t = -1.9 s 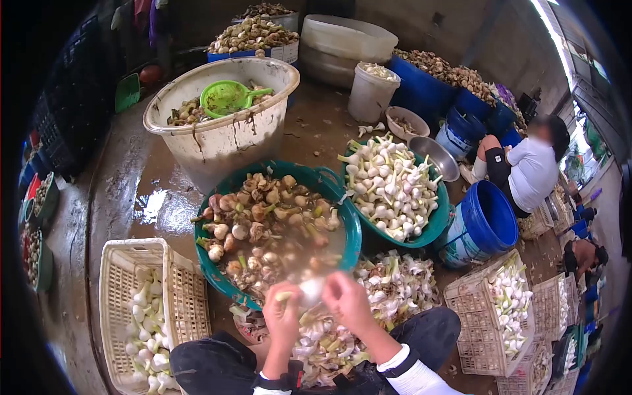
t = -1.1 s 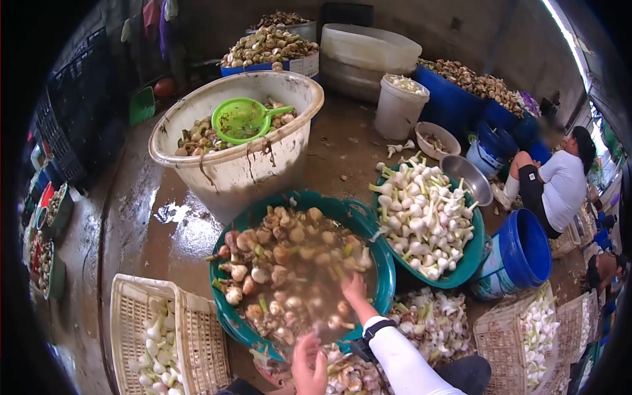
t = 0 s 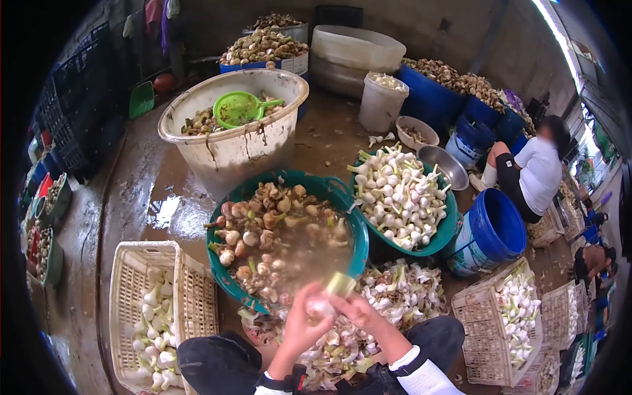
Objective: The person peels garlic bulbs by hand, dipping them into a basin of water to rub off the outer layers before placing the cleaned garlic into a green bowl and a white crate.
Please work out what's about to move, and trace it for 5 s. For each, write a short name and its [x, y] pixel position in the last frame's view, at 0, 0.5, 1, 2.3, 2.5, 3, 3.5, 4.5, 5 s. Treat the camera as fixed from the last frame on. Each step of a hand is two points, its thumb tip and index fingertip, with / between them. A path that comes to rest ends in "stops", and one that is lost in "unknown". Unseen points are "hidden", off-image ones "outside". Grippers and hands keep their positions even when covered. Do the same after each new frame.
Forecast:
garlic bulb: [322, 303] [309, 304] [301, 295] [296, 300] [299, 302] [296, 294] [188, 311] hidden hidden
left hand: [326, 313]/[317, 283] [306, 304]/[296, 278] [291, 293]/[301, 289] [282, 290]/[293, 284] [283, 288]/[293, 285] [278, 284]/[289, 275] [206, 291]/[211, 267] [322, 309]/[309, 283] [296, 295]/[307, 284]
right hand: [332, 297]/[323, 295] [328, 303]/[319, 291] [326, 295]/[318, 293] [339, 322]/[334, 308] [310, 313]/[309, 298] [301, 307]/[302, 281] [347, 254]/[343, 249] [319, 298]/[321, 287] [324, 302]/[316, 295]

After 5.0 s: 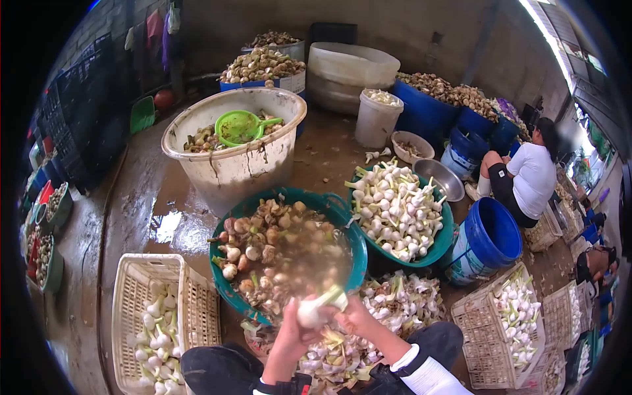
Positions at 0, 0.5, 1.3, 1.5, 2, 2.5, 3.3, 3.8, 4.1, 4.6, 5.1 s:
garlic bulb: [314, 312] [306, 307] [297, 305] [297, 310] [363, 227] hidden hidden hidden hidden hidden hidden
garlic bulb: hidden hidden [338, 254] [338, 254] [338, 254] [311, 284] [315, 306] [314, 312] [306, 308] [289, 307] hidden
left hand: [298, 303]/[309, 293] [310, 301]/[299, 298] [282, 296]/[289, 289] [284, 299]/[292, 294] [303, 296]/[294, 283] [319, 292]/[304, 275] [316, 308]/[308, 295] [310, 305]/[313, 299] [314, 303]/[312, 299] [278, 300]/[285, 295] [308, 298]/[304, 289]
right hand: [325, 309]/[317, 303] [323, 310]/[314, 298] [345, 321]/[339, 307] [320, 318]/[309, 305] [351, 247]/[352, 232] [317, 271]/[308, 270] [328, 307]/[323, 305] [335, 307]/[324, 310] [328, 306]/[321, 304] [353, 307]/[345, 310] [321, 268]/[318, 260]

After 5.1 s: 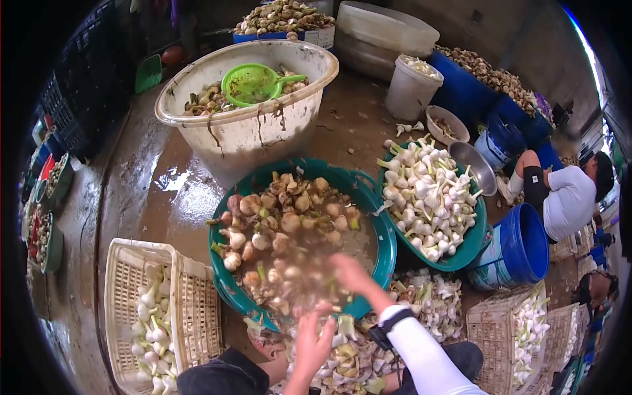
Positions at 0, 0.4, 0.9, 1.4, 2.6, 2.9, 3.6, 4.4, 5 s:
garlic bulb: hidden [328, 308] [340, 345] [333, 354] [327, 340] [310, 340] hidden hidden hidden
left hand: [329, 322]/[325, 309] [335, 321]/[323, 298] [349, 357]/[336, 324] [324, 342]/[334, 334] [317, 343]/[317, 327] [298, 333]/[313, 329] [323, 326]/[319, 309] [304, 314]/[304, 306] [339, 338]/[332, 314]
right hand: [344, 269]/[341, 259] [337, 302]/[324, 296] [359, 345]/[347, 332] [352, 353]/[341, 352] [348, 348]/[353, 345] [382, 348]/[380, 339] [332, 292]/[328, 285] [340, 250]/[337, 235] [340, 321]/[328, 311]

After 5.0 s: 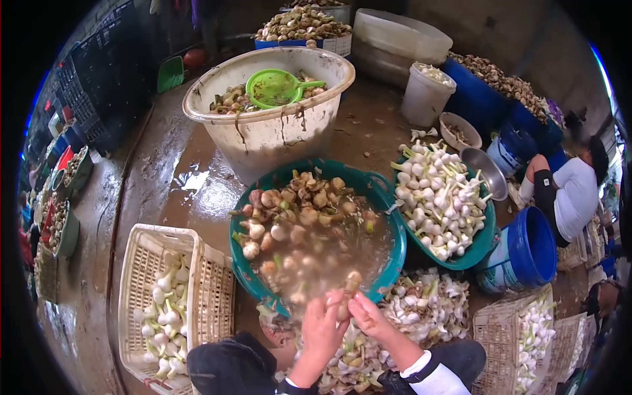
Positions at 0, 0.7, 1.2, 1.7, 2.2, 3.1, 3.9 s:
garlic bulb: [344, 304] [340, 324] [340, 323] [321, 308] hidden hidden hidden
large garlic bulb: hidden hidden hidden hidden [371, 229] [357, 326] [336, 333]
left hand: [347, 317]/[341, 292] [342, 319]/[342, 310] [327, 308]/[340, 305] [305, 297]/[318, 289] [270, 274]/[284, 268] [368, 340]/[357, 307] [319, 319]/[338, 304]
right hand: [348, 302]/[338, 293] [363, 324]/[353, 320] [385, 304]/[379, 306] [336, 333]/[336, 327] [372, 226]/[377, 226] [374, 317]/[365, 307] [367, 330]/[355, 322]

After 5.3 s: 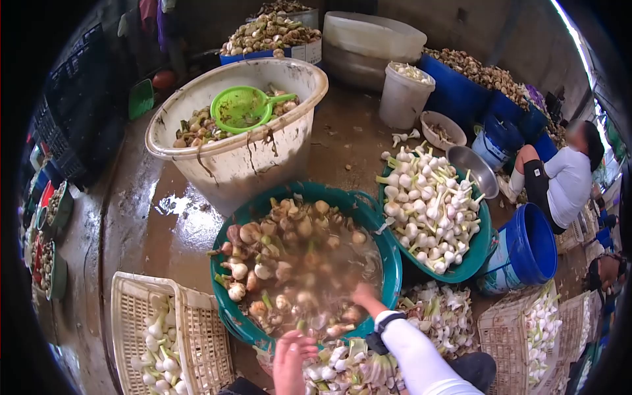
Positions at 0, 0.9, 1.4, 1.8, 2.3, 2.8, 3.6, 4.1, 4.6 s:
garlic bulb: hidden [361, 380] [350, 377] [342, 377] [316, 372] hidden hidden hidden hidden
garlic bulb: hidden hidden hidden hidden hidden hidden [358, 380] [324, 371] [348, 382]
left hand: [298, 345]/[298, 332] [370, 393]/[364, 372] [340, 381]/[345, 362] [351, 372]/[350, 365] [293, 364]/[303, 354] [265, 344]/[282, 326] [366, 394]/[361, 372] [331, 377]/[319, 355] [358, 389]/[344, 361]
right hand: [351, 292]/[354, 287] [374, 372]/[374, 366] [370, 373]/[365, 362] [377, 370]/[365, 365] [392, 381]/[387, 375] [340, 283]/[331, 275] [371, 368]/[364, 364] [363, 386]/[357, 380] [374, 379]/[361, 371]

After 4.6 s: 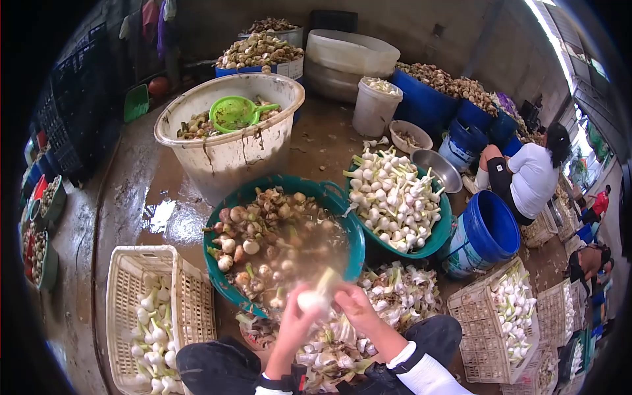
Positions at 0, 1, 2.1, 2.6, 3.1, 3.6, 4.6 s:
garlic bulb: [313, 301] [307, 300] [300, 296] [297, 300] hidden hidden hidden
garlic bulb: hidden hidden hidden hidden hidden [312, 262] [308, 298]
left hand: [322, 310]/[310, 284] [319, 304]/[303, 290] [294, 293]/[290, 284] [279, 290]/[283, 277] [197, 288]/[208, 261] [303, 280]/[290, 262] [303, 295]/[309, 287]
right hand: [333, 293]/[323, 293] [337, 289]/[322, 284] [319, 297]/[321, 294] [334, 315]/[332, 308] [327, 272]/[318, 268] [318, 257]/[315, 254] [325, 293]/[320, 291]

